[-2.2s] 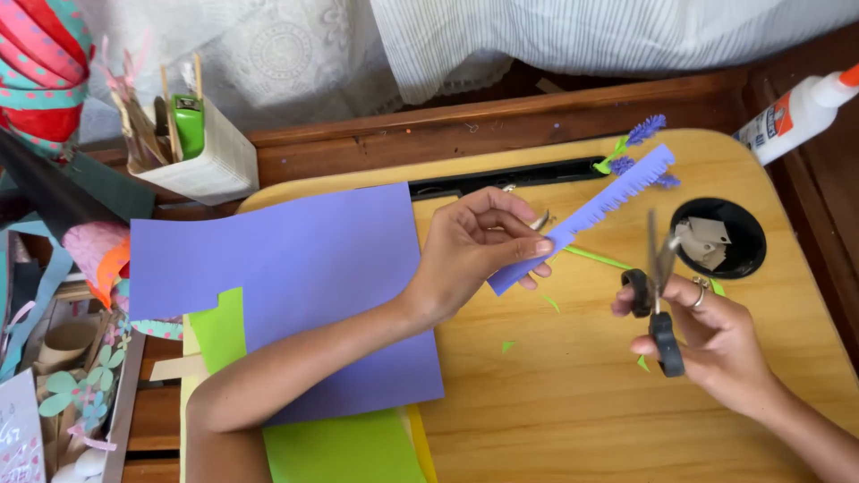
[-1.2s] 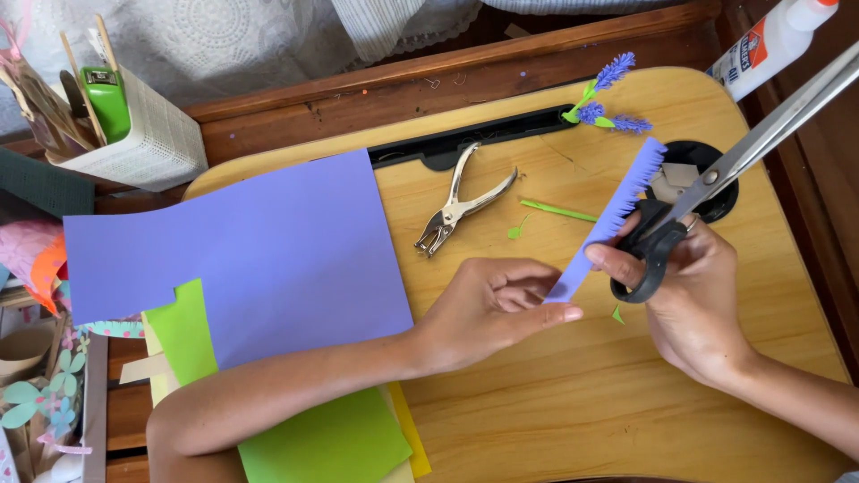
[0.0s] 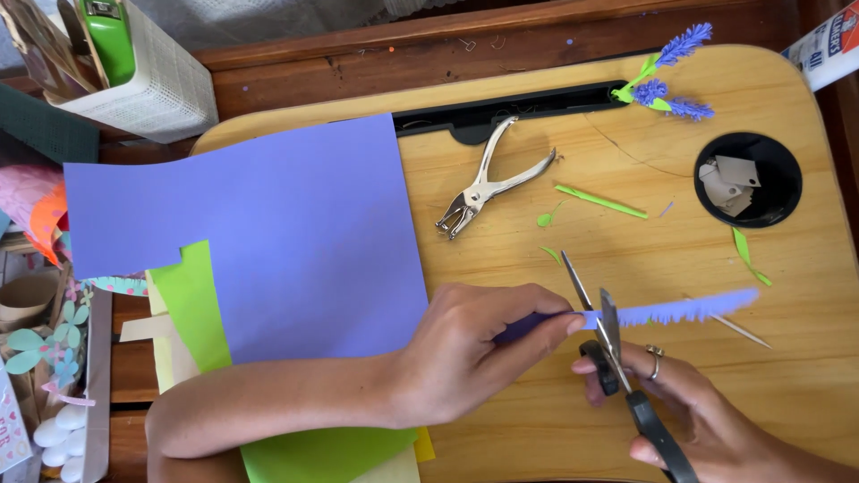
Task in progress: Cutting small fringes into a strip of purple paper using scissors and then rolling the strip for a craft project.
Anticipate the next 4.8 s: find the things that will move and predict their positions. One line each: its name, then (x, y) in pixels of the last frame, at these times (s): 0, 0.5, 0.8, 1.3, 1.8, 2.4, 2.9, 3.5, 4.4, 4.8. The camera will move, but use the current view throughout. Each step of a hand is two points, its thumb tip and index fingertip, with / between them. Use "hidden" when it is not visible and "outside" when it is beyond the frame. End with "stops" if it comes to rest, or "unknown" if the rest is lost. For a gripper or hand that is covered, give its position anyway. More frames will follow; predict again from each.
fringed purple paper strip: (634, 315) (623, 299) (622, 279) (633, 277) (633, 276) (628, 274) (626, 273) (626, 275) stops
left hand: (571, 325)/(573, 324) (569, 315)/(581, 313) (571, 300)/(584, 302) (579, 303)/(588, 303) (579, 304)/(583, 312) (574, 300)/(584, 303) (573, 299)/(583, 299) (576, 301)/(578, 305) (575, 303)/(578, 304) (579, 310)/(582, 308)
right hand: (634, 449)/(579, 365) (617, 448)/(577, 354) (620, 443)/(578, 356) (617, 434)/(583, 342) (619, 442)/(587, 351) (616, 438)/(587, 380) (612, 437)/(584, 364) (612, 445)/(586, 371) (613, 440)/(586, 376) (615, 439)/(582, 369)

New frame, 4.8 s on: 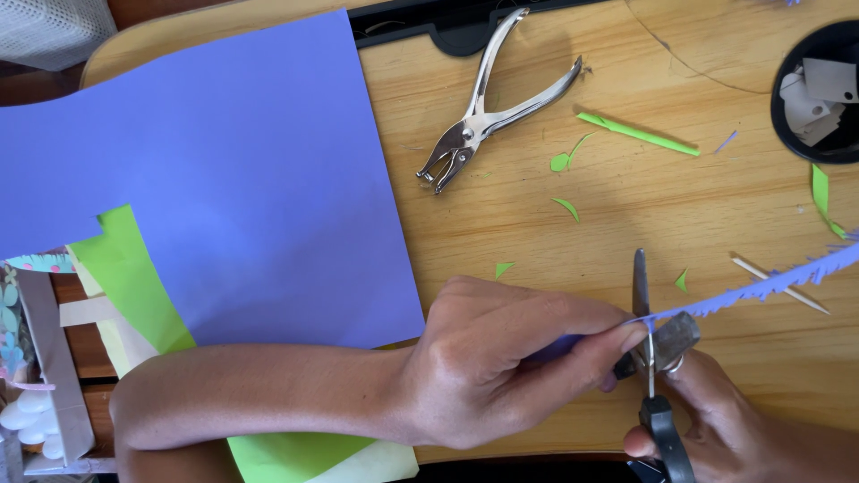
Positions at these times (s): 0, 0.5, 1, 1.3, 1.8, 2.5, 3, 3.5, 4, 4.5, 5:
left hand: (623, 345)/(625, 335) (631, 364)/(619, 336) (627, 346)/(628, 336) (619, 341)/(630, 337) (622, 346)/(630, 339) (621, 338)/(625, 342) (617, 346)/(630, 334) (620, 350)/(628, 343) (614, 345)/(622, 339) (610, 347)/(623, 335) (606, 338)/(624, 335)
right hand: (638, 445)/(598, 350) (623, 428)/(612, 368) (642, 447)/(604, 338) (627, 434)/(604, 348) (641, 449)/(598, 345) (645, 458)/(615, 352) (639, 455)/(615, 353) (642, 457)/(613, 350) (625, 431)/(605, 371) (637, 445)/(601, 361) (641, 454)/(608, 375)

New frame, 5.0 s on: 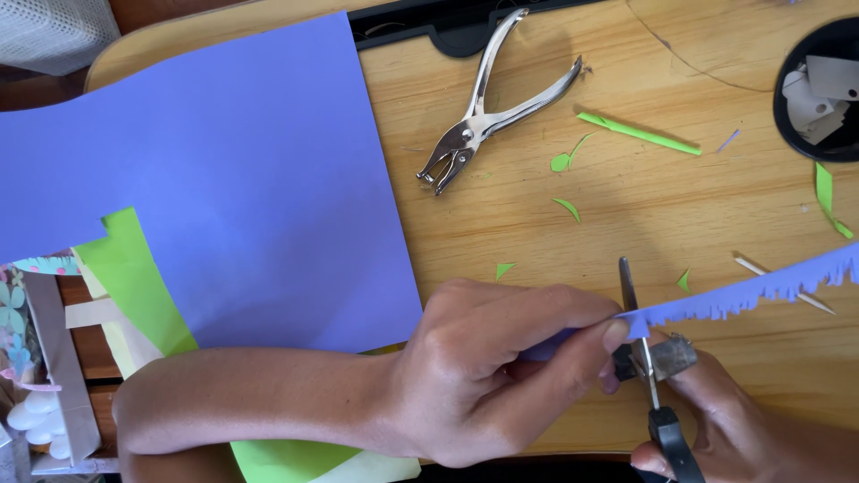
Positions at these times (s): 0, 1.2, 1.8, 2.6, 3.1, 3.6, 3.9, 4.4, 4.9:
fringed purple paper strip: (711, 305) (715, 310) (717, 315) (716, 314) (715, 315) (720, 322) (712, 323) (699, 320) (731, 304)
black-handled scissors: (650, 372) (653, 360) (651, 370) (649, 364) (655, 378) (653, 368) (690, 356) (681, 355) (679, 364)
left hand: (606, 342)/(624, 339) (611, 347)/(624, 342) (615, 353)/(627, 343) (612, 352)/(621, 345) (614, 350)/(621, 341) (625, 360)/(630, 345) (640, 360)/(627, 352) (624, 346)/(637, 362) (625, 344)/(638, 366)
right hand: (644, 456)/(611, 377) (628, 427)/(613, 383) (639, 450)/(604, 361) (625, 429)/(606, 373) (638, 439)/(606, 361) (635, 438)/(610, 354) (658, 434)/(636, 348) (650, 426)/(625, 342) (663, 449)/(631, 343)

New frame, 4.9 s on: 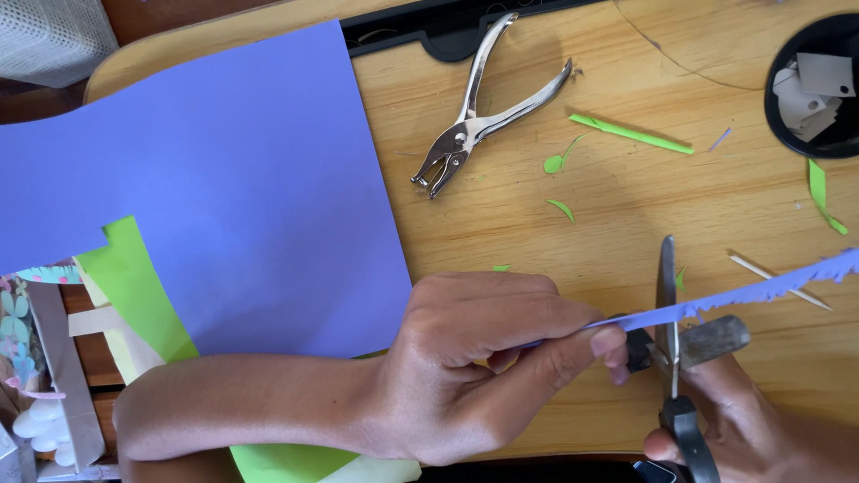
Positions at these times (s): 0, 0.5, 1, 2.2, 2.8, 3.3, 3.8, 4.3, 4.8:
fringed purple paper strip: (711, 302) (684, 312) (697, 308) (737, 301) (716, 304) (712, 306) (729, 301) (720, 307) (712, 303)
right hand: (659, 448)/(626, 342) (649, 427)/(619, 346) (651, 438)/(626, 338) (642, 421)/(608, 346) (656, 441)/(613, 344) (663, 445)/(612, 345) (642, 425)/(627, 327) (639, 428)/(631, 327) (642, 436)/(622, 338)

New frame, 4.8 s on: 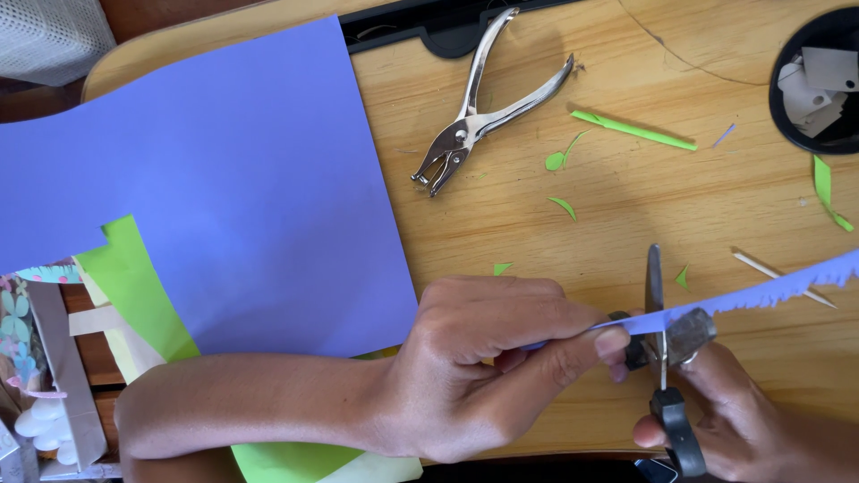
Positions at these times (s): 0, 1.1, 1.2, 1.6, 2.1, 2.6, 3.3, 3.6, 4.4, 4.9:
fringed purple paper strip: (717, 305) (716, 304) (715, 312) (713, 306) (707, 307) (706, 312) (710, 314) (707, 310) stops
black-handled scissors: (663, 357) (660, 359) (658, 357) (656, 362) (656, 369) (645, 367) (660, 367) (657, 361) (652, 366) (656, 373)
right hand: (644, 435)/(623, 337) (642, 435)/(618, 351) (630, 424)/(617, 351) (645, 444)/(620, 361) (650, 453)/(621, 347) (640, 449)/(611, 349) (654, 455)/(627, 352) (645, 440)/(621, 358) (640, 435)/(618, 366) (652, 453)/(607, 349)

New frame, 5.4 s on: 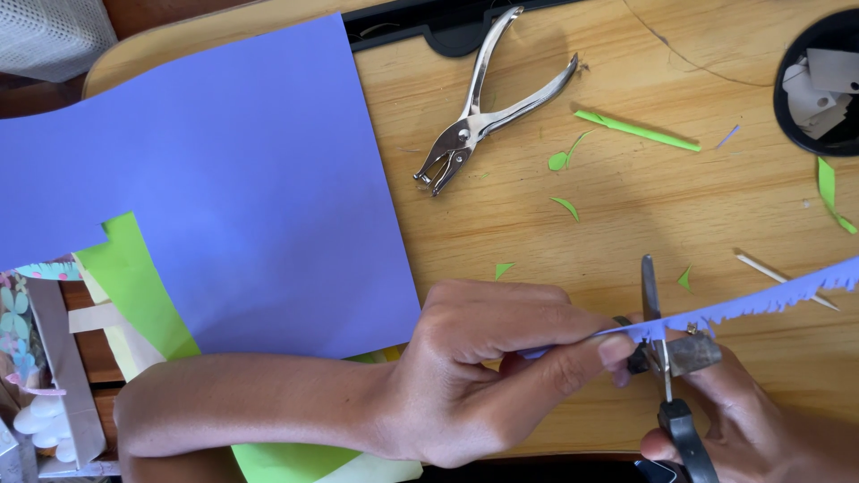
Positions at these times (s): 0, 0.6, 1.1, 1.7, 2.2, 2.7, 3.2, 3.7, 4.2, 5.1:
fringed purple paper strip: (711, 313) (716, 313) (705, 301) (716, 310) (714, 308) (713, 303) (728, 302) (708, 295) (708, 300) (709, 302)
right hand: (656, 449)/(643, 332) (638, 427)/(627, 366) (661, 447)/(633, 362) (657, 446)/(638, 341) (660, 441)/(622, 356) (660, 438)/(629, 337) (648, 427)/(631, 366) (655, 448)/(626, 359) (652, 437)/(627, 370) (649, 452)/(622, 360)

